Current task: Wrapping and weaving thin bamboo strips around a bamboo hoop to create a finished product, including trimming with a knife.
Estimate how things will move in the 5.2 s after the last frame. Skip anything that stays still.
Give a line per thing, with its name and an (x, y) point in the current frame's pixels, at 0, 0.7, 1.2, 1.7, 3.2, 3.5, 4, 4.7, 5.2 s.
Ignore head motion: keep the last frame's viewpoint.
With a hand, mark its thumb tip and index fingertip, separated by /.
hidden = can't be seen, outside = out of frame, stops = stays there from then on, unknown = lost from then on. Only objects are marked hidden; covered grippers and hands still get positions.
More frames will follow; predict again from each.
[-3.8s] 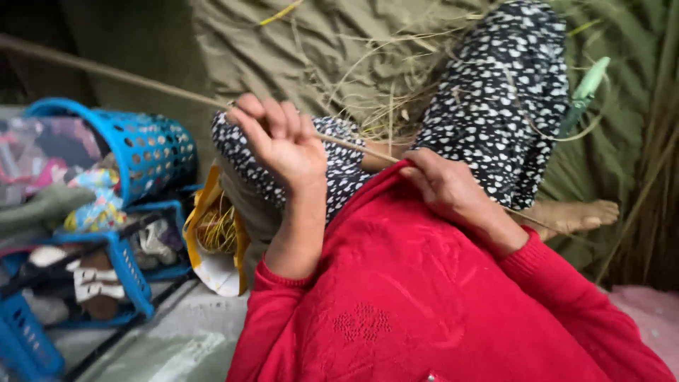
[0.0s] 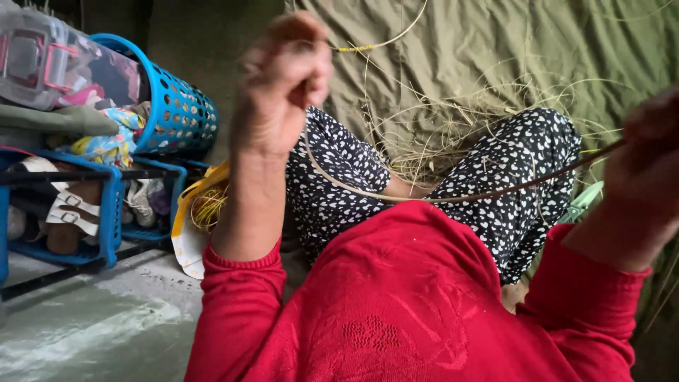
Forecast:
bamboo hoop strip: (435, 201) (428, 201) (434, 204) (432, 204) (509, 115) (510, 122) (493, 142) (403, 65) (410, 80)
left hand: (316, 57)/(319, 29) (427, 121)/(403, 126) (435, 138)/(414, 138) (447, 144)/(425, 153) (405, 149)/(407, 147) (407, 151)/(412, 150) (417, 138)/(421, 121) (436, 129)/(443, 137) (394, 124)/(402, 131)
right hand: outside/(674, 125) (529, 114)/(535, 95) (471, 147)/(461, 129) (462, 148)/(450, 136) (410, 154)/(409, 151) (413, 156)/(412, 152) (421, 150)/(416, 144) (431, 147)/(427, 138) (464, 146)/(473, 146)

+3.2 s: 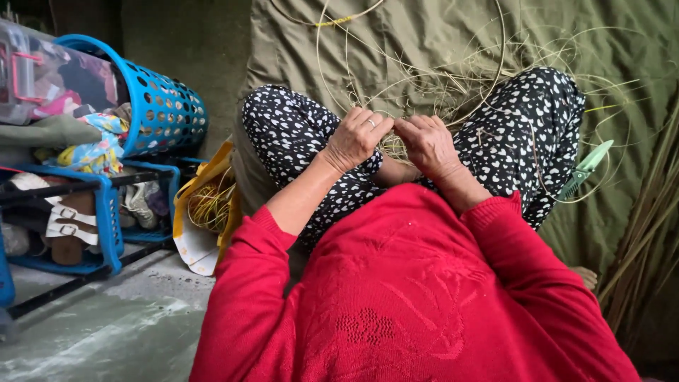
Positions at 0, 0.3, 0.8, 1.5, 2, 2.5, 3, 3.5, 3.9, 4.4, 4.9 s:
bamboo hoop strip: (496, 74) (499, 81) (481, 106) (373, 31) (383, 48) (392, 63) (428, 63) (419, 72) (439, 72) (446, 78) (517, 111)
thin yellow binding strand: (603, 108) (603, 108) (603, 108) hidden hidden hidden outside (596, 148) (530, 175) (622, 167) (613, 168)
left hand: (389, 123)/(392, 121) (391, 125)/(398, 123) (400, 111)/(402, 92) (416, 101)/(425, 108) (370, 100)/(380, 107) (374, 129)/(385, 133) (406, 122)/(413, 126) (404, 105)/(415, 117) (421, 112)/(430, 115) (435, 104)/(444, 110) (469, 150)/(480, 156)
right hand: (396, 128)/(394, 125) (399, 130)/(398, 125) (406, 123)/(400, 117) (415, 119)/(409, 110) (451, 114)/(459, 113) (625, 102)/(614, 111) (662, 116)/(647, 131) (657, 154)/(653, 151) (560, 198)/(549, 193) (530, 197)/(527, 191) (556, 182)/(556, 174)

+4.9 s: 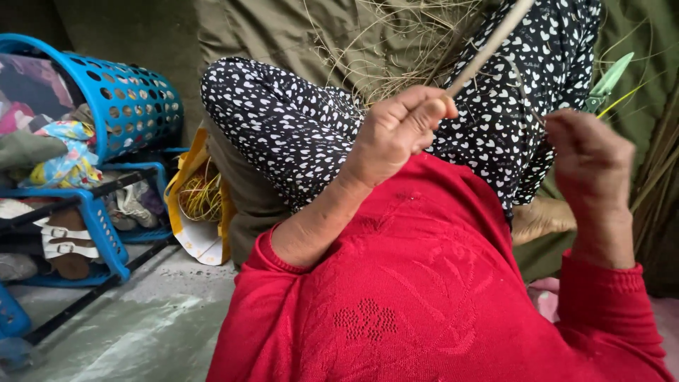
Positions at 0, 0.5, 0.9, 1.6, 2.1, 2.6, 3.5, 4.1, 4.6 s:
bamboo hoop strip: (488, 51) (525, 70) (525, 75) (462, 125) (421, 78) (399, 17) (365, 137) (417, 56) (423, 41)
thin yellow binding strand: (617, 102) (632, 115) (632, 115) outside (424, 54) (479, 43) (403, 68) (368, 78) outside
left hand: (436, 110)/(451, 115) (463, 135)/(469, 106) (464, 134)/(461, 123) (436, 143)/(430, 142) (347, 118)/(343, 115) (322, 53)/(316, 49) (361, 76)/(365, 45) (351, 79)/(358, 54) (347, 75)/(355, 52)
right hand: (553, 123)/(551, 115) (487, 130)/(484, 123) (479, 138)/(475, 131) (459, 102)/(463, 103) outside (351, 87)/(337, 80) (379, 42)/(375, 39) (369, 49)/(357, 45) (469, 53)/(453, 37)

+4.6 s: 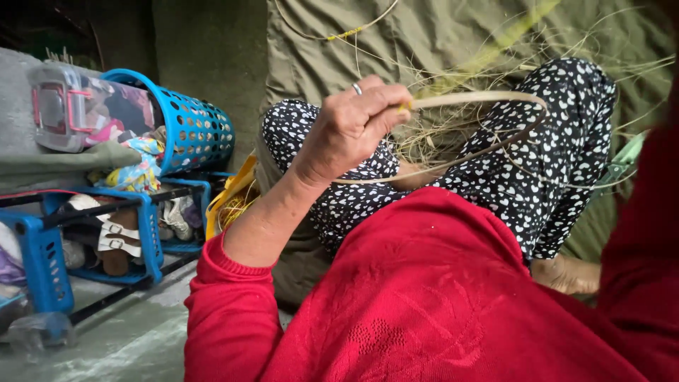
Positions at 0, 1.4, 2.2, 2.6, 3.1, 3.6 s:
bamboo hoop strip: (472, 97) (463, 72) (469, 69) (472, 66) (421, 175) (449, 79)
thin yellow binding strand: (483, 58) (438, 59) (441, 56) (444, 49) (444, 44) (419, 88)
left hand: (408, 116)/(417, 99) (393, 95)/(401, 76) (407, 96)/(407, 83) (408, 91)/(412, 80) (405, 88)/(407, 75) (404, 96)/(413, 82)
right hand: (507, 111)/(494, 97) (419, 83)/(417, 97) (425, 83)/(422, 98) (425, 93)/(420, 100) (425, 77)/(438, 92) (408, 50)/(412, 32)

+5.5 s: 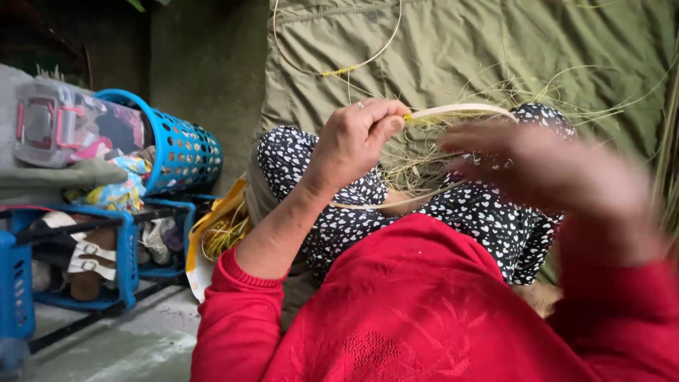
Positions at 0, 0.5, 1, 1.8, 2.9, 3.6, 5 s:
bamboo hoop strip: (456, 107) (403, 198) (408, 197) (417, 192) (448, 90) (416, 116) (436, 86)
thin yellow binding strand: (412, 118) (409, 119) (404, 105) (411, 118) (401, 103) (469, 58) (452, 76)
left hand: (403, 119)/(408, 113) (405, 127)/(405, 123) (397, 114)/(401, 106) (399, 129)/(395, 112) (386, 110)/(393, 108) (388, 133)/(392, 117) (377, 112)/(388, 103)
right hand: (511, 135)/(480, 119) (419, 123)/(423, 133) (403, 95)/(407, 80) (397, 75)/(406, 88) (392, 138)/(392, 142) (353, 72)/(359, 63) (400, 131)/(395, 115)

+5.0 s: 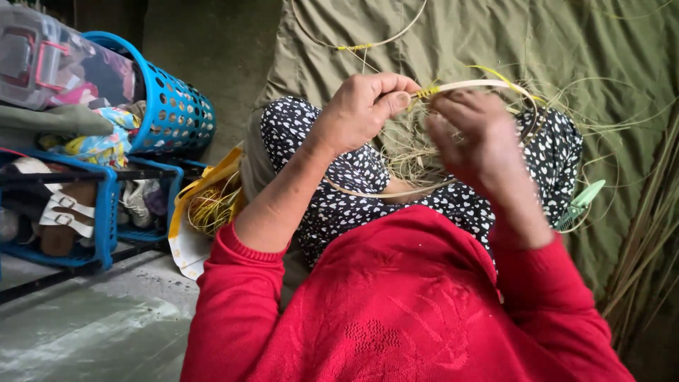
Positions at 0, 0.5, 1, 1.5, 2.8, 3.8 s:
bamboo hoop strip: (472, 83) (476, 84) (467, 107) (464, 90) (433, 110) (433, 108)
thin yellow binding strand: (493, 74) (517, 86) (443, 111) (429, 96) (415, 88) (423, 110)
left hand: (405, 102)/(417, 94) (418, 109)/(409, 104) (410, 122)/(422, 105) (401, 104)/(413, 97) (403, 119)/(412, 112) (398, 120)/(408, 103)
right hand: (430, 125)/(427, 108) (427, 131)/(424, 130) (414, 77)/(408, 63) (488, 137)/(476, 125) (404, 69)/(420, 57) (403, 68)/(415, 68)

